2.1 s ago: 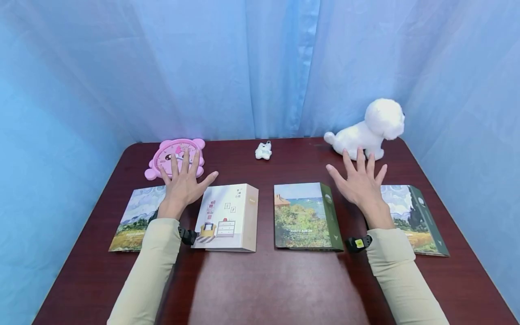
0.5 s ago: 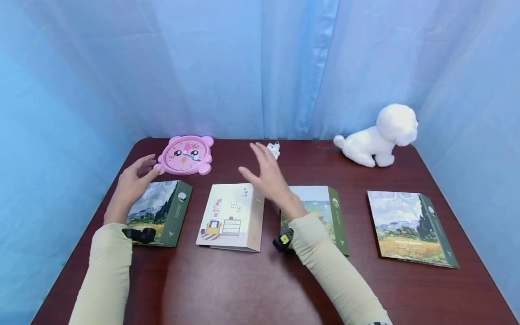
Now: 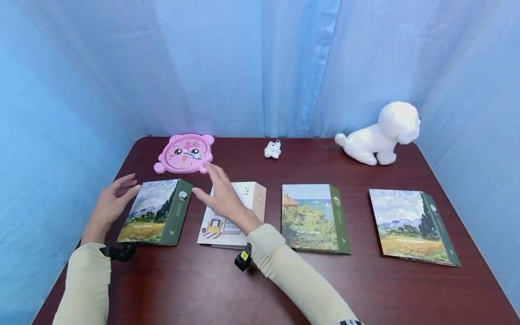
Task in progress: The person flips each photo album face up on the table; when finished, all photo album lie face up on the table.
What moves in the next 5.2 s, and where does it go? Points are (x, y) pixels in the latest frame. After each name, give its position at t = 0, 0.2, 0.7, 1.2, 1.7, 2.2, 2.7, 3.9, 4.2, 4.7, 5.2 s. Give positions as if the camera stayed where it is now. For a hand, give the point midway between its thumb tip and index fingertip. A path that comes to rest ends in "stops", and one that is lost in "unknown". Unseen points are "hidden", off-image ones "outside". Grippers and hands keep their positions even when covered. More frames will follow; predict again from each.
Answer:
wheat field painting photo album: (156, 212) (156, 212) (156, 212) (157, 211) (157, 211) (161, 204) (168, 197) (149, 198) (148, 202) (149, 208) (149, 208)
left hand: (144, 178) (141, 185) (144, 192) (149, 198) (149, 199) (163, 193) (165, 186) (141, 184) (138, 191) (135, 199) (134, 197)
right hand: (204, 175) (191, 186) (172, 206) (179, 209) (177, 207) (178, 198) (183, 189) (164, 204) (165, 208) (163, 217) (164, 218)

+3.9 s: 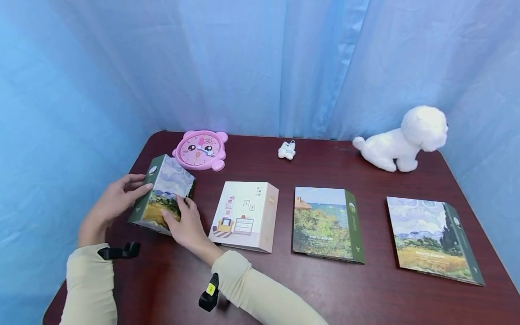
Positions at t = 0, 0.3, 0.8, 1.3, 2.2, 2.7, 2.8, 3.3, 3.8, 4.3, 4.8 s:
wheat field painting photo album: (162, 194) (161, 198) (162, 204) stops
left hand: (155, 180) (152, 186) (149, 194) (148, 192) (152, 178) (187, 178) (195, 179) (223, 192) (227, 201) (233, 201) (239, 199)
right hand: (176, 201) (178, 204) (175, 213) (176, 215) (203, 189) (242, 178) (248, 179) (264, 195) (268, 206) (269, 203) (266, 194)

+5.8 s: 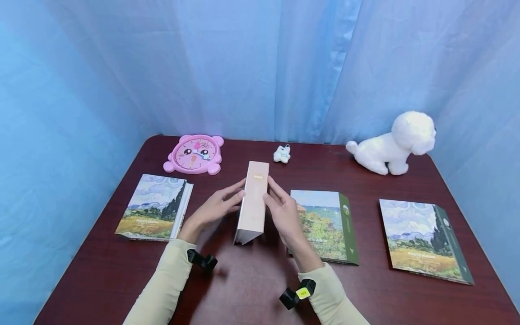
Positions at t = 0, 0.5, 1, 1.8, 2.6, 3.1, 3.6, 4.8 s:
cream illustrated photo album: (253, 201) (237, 201) (226, 202) (220, 206) (221, 211) (216, 212) stops
left hand: (250, 186) (236, 179) (227, 178) (212, 188) (210, 196) (204, 192) (224, 179) (293, 206)
right hand: (269, 184) (252, 182) (241, 185) (236, 201) (235, 208) (235, 207) (255, 191) (344, 208)

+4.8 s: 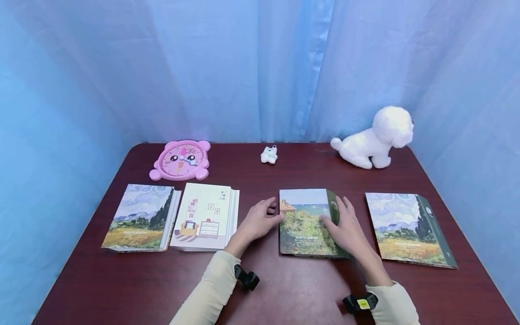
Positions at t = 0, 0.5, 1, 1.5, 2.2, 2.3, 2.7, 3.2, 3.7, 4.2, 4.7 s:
green seaside painting photo album: (314, 223) (314, 222) (317, 221) (319, 219) (324, 213) (323, 214) (318, 210) (309, 208) (299, 208) (282, 210) (278, 214)
left hand: (283, 205) (290, 208) (300, 214) (312, 212) (317, 201) (317, 201) (311, 196) (301, 190) (292, 188) (278, 191) (271, 194)
right hand: (332, 204) (332, 207) (340, 201) (340, 198) (342, 193) (341, 192) (335, 188) (319, 185) (308, 186) (291, 198) (292, 204)

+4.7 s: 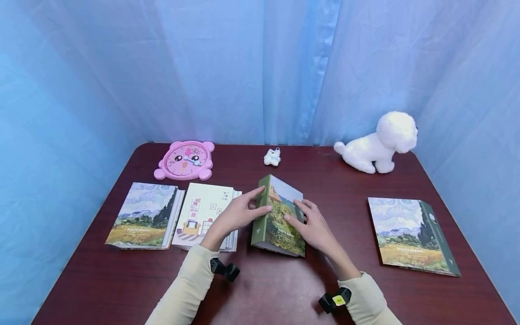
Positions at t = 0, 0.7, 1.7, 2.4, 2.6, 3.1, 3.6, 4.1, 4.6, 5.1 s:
left hand: (273, 195) (271, 200) (261, 204) (270, 190) (284, 193) (322, 202) (348, 210) (366, 216) (382, 227) (380, 232)
right hand: (293, 206) (296, 207) (292, 214) (316, 211) (331, 211) (377, 212) (411, 219) (430, 229) stops

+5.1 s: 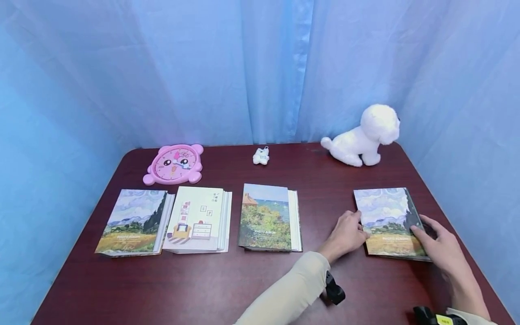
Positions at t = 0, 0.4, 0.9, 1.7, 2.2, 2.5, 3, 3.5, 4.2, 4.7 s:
wheat field painting photo album: (392, 223) (390, 219) (389, 217) (384, 212) (374, 209) (368, 206) (358, 205) (339, 208) (343, 215) (347, 218)
left hand: (368, 223) (364, 228) (369, 226) (366, 213) (360, 207) (358, 197) (350, 190) (340, 191) (331, 200) (329, 205)
right hand: (418, 219) (418, 215) (417, 212) (415, 203) (395, 199) (384, 198) (372, 197) (351, 204) (353, 207) (355, 209)

